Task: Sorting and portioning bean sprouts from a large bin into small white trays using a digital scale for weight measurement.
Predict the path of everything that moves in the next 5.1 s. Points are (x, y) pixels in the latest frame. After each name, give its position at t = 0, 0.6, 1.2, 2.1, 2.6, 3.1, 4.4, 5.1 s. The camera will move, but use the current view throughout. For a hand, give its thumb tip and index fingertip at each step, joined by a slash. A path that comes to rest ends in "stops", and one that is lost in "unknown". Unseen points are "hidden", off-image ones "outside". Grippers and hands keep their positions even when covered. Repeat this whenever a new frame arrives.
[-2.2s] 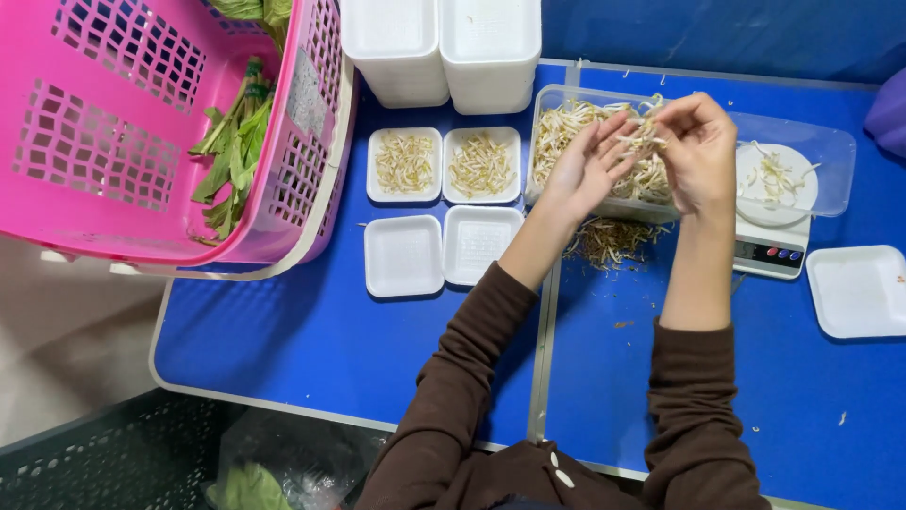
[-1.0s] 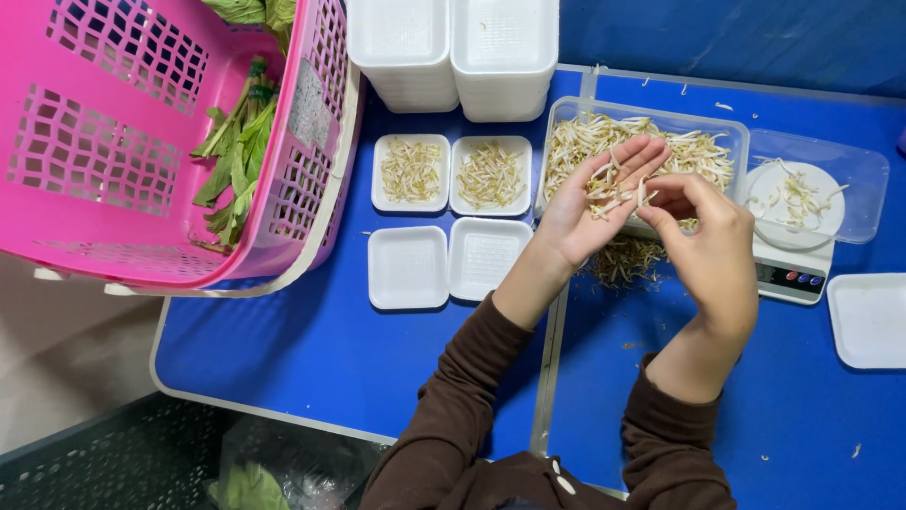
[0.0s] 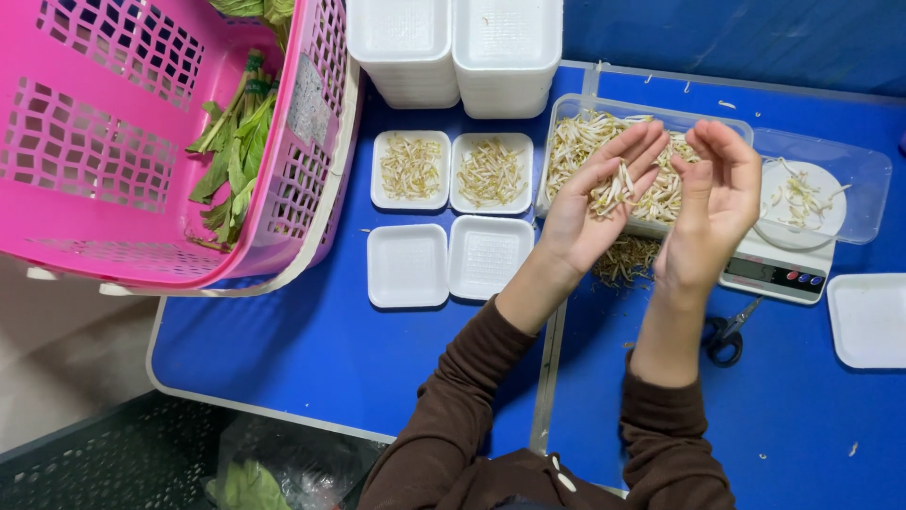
handful of bean sprouts: (612, 191) (749, 185) (880, 179) hidden hidden hidden hidden hidden
left hand: (623, 161)/(648, 125) (614, 188)/(656, 109) (725, 351)/(728, 330) (710, 289)/(696, 284) (636, 162)/(637, 165) (636, 162)/(634, 163) (601, 145)/(634, 154) (605, 150)/(642, 141)
right hand: (700, 157)/(711, 130) (678, 149)/(660, 140) outside (779, 151)/(779, 135) (630, 207)/(633, 171) (624, 204)/(628, 185) (626, 162)/(629, 158) (611, 173)/(622, 166)

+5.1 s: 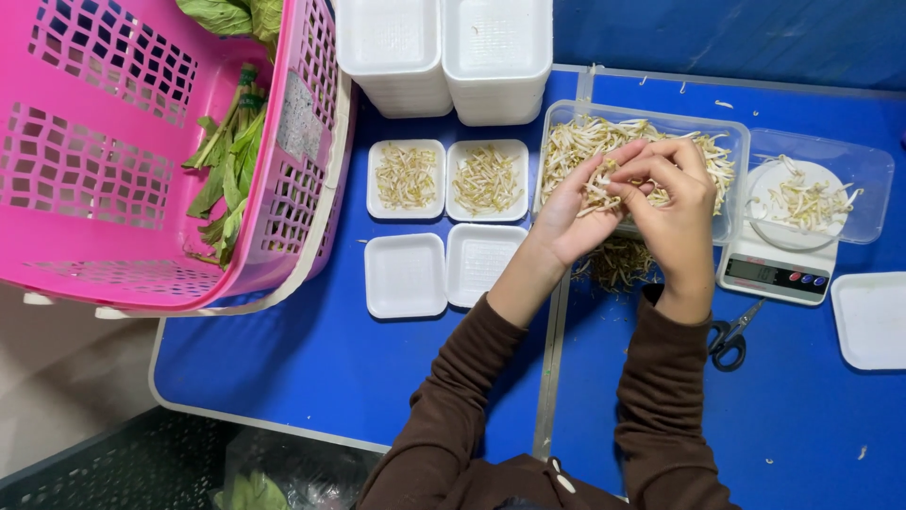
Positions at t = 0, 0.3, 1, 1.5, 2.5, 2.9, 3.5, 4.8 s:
left hand: (600, 153)/(637, 143) (600, 153)/(634, 141) (597, 151)/(639, 139) (597, 151)/(641, 139) (598, 148)/(644, 136) (599, 151)/(645, 140) (589, 148)/(636, 137) (581, 151)/(630, 135)
right hand: (604, 180)/(614, 172) (666, 151)/(658, 153) (646, 190)/(638, 188) (626, 198)/(623, 188) (648, 166)/(647, 164) (643, 165)/(641, 167) (602, 196)/(597, 180) (608, 201)/(614, 204)

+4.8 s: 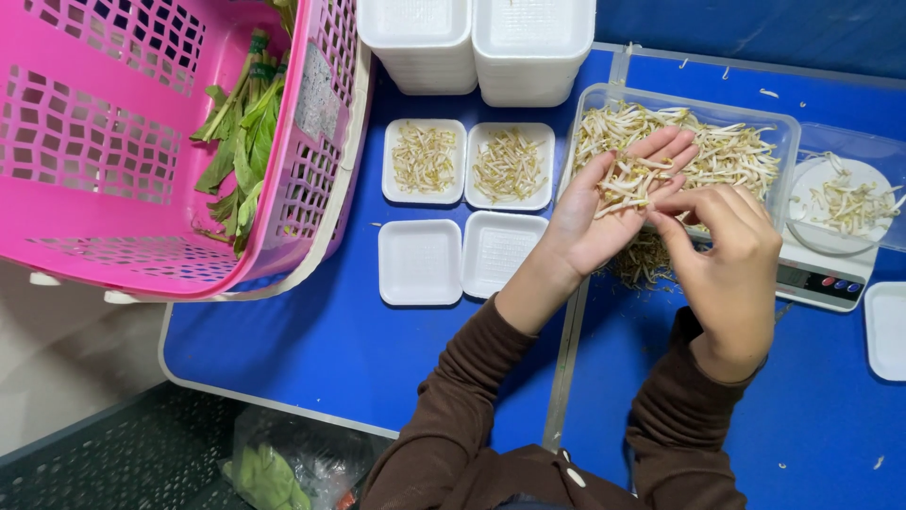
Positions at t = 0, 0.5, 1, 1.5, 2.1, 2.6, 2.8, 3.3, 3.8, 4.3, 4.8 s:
handful of bean sprouts: (630, 183) (632, 186) (651, 183) (665, 216) (711, 204) (745, 195) (758, 192) hidden hidden hidden hidden
left hand: (623, 148)/(676, 131) (624, 148)/(680, 133) (662, 174)/(670, 124) (590, 147)/(672, 127) (701, 204)/(716, 133) (708, 218)/(737, 168) (658, 210)/(700, 182) (584, 200)/(604, 200) (562, 193)/(576, 192) (556, 191)/(568, 190) (549, 190)/(566, 187)
right hand: (652, 206)/(660, 211) (672, 197)/(660, 186) (739, 160)/(749, 137) (749, 168)/(734, 147) (700, 164)/(681, 147) (674, 156)/(660, 135) (787, 153)/(784, 128) outside outside outside (688, 214)/(686, 187)

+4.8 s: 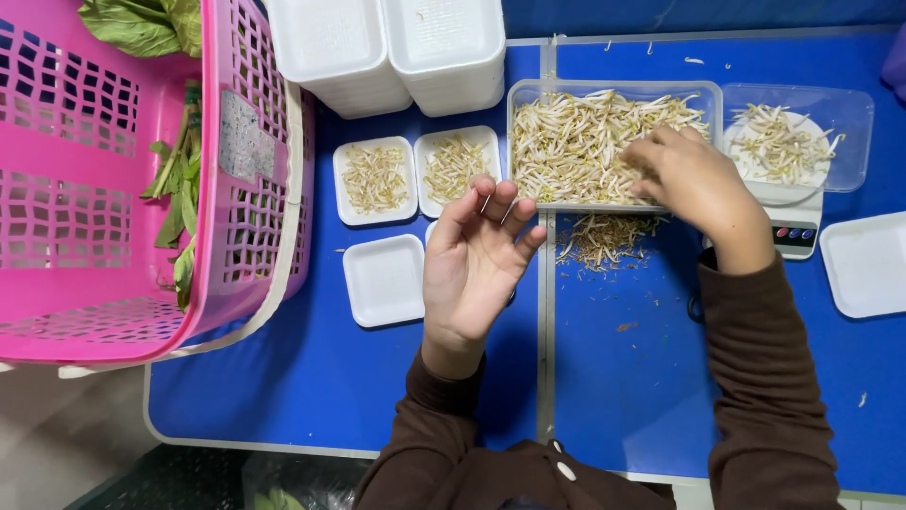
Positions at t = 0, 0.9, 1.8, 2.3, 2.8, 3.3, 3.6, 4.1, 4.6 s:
handful of bean sprouts: hidden (658, 140) (568, 210) (567, 205) (560, 202) (539, 197) stops
left hand: (474, 196)/(487, 191) (497, 176)/(510, 153) (574, 177)/(613, 150) (568, 174)/(606, 147) (558, 174)/(597, 147) (531, 169)/(571, 137) (528, 168)/(573, 138) (530, 168)/(568, 137) (525, 165)/(564, 135)
right hand: (631, 192)/(625, 166) (663, 125)/(659, 118) (584, 195)/(577, 195) (581, 190)/(574, 174) (631, 173)/(639, 167) (584, 239)/(599, 249) (583, 240)/(586, 244) (601, 252)/(606, 249) unknown

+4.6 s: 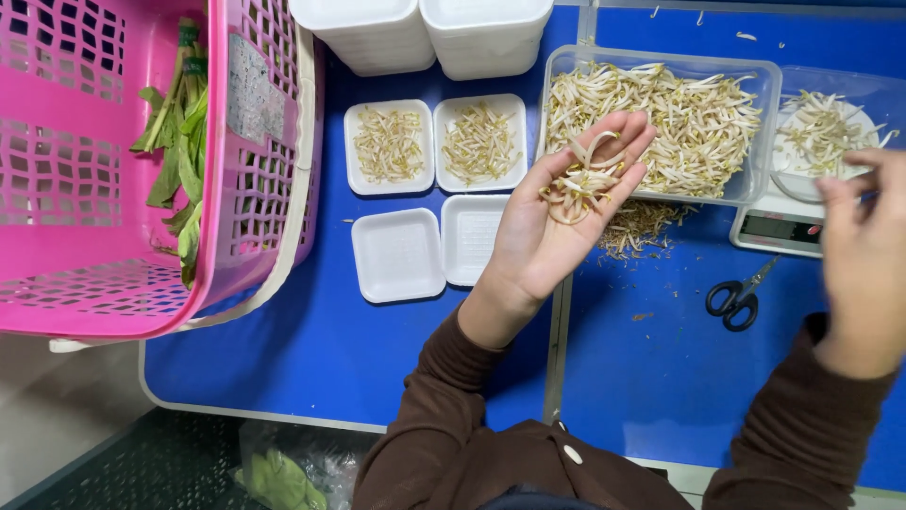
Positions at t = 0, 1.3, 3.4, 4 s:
left hand: (576, 150)/(624, 118) (578, 148)/(622, 117) (575, 151)/(619, 125) (592, 158)/(632, 138)

